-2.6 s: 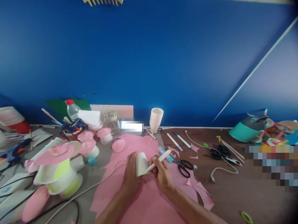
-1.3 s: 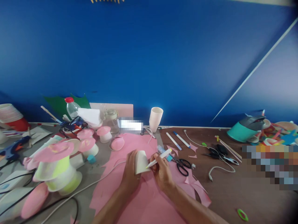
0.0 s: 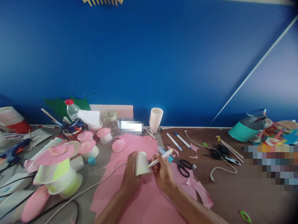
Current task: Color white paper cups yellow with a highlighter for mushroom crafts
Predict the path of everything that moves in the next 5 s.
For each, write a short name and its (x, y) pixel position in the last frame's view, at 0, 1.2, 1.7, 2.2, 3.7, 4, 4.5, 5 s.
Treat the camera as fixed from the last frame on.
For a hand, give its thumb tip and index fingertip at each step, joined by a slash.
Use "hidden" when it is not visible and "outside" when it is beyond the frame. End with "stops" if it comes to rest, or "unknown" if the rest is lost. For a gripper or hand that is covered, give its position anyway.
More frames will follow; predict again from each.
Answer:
small white paper cup: (142, 163) (137, 159) (140, 160) (139, 161) (140, 164) stops
white-barreled yellow highlighter: (160, 158) (156, 167) (151, 175) (157, 173) (158, 161) (156, 163) (157, 160) (161, 157)
left hand: (142, 167)/(139, 153) (139, 163)/(130, 150) (143, 164)/(131, 149) (143, 165)/(132, 150) (144, 166)/(136, 152) stops
right hand: (155, 153)/(155, 165) (148, 165)/(148, 160) (149, 167)/(143, 167) (150, 169)/(147, 163) (152, 156)/(150, 168) (150, 158)/(148, 168) (151, 157)/(150, 168) (158, 150)/(154, 161)

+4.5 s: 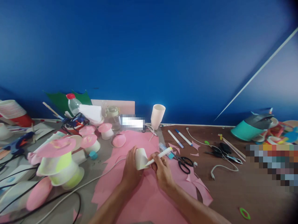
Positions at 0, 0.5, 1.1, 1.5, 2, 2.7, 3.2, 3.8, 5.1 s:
right hand: (153, 153)/(151, 164) (160, 146)/(155, 157) (161, 144)/(158, 157) (159, 148)/(154, 157) (156, 151)/(152, 160) stops

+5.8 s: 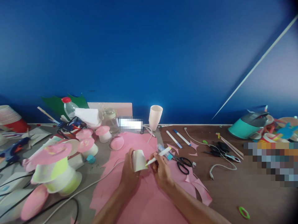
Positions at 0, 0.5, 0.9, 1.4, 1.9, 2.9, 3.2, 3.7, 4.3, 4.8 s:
left hand: (141, 163)/(133, 149) (141, 164)/(133, 149) (143, 164)/(134, 148) (144, 164)/(135, 149) (143, 164)/(134, 149) (142, 165)/(134, 149) (142, 165)/(134, 149) (142, 164)/(135, 150) (143, 166)/(137, 150) (143, 165)/(139, 152)

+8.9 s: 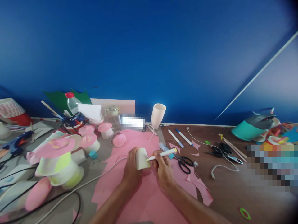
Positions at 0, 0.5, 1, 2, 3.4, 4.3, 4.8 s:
white-barreled yellow highlighter: (162, 155) (161, 155) (161, 155) (160, 155) (161, 154) (164, 159) (161, 162)
right hand: (155, 150)/(154, 159) (154, 151)/(154, 161) (154, 151)/(152, 160) (152, 152)/(151, 160) (153, 150)/(155, 162) (155, 152)/(152, 154) (154, 154)/(153, 150)

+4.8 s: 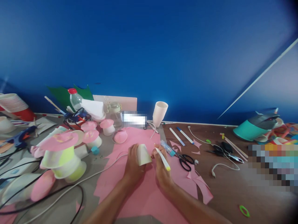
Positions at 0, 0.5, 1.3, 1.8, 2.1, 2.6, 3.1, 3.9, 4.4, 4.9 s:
white-barreled yellow highlighter: (163, 159) (163, 158) (162, 162) (155, 162) (157, 158) (164, 160) (163, 156) stops
right hand: (156, 151)/(155, 147) (159, 151)/(153, 151) (154, 155)/(151, 150) (151, 157)/(147, 151) (152, 155)/(151, 148) (158, 155)/(150, 153) (159, 151)/(154, 154) stops

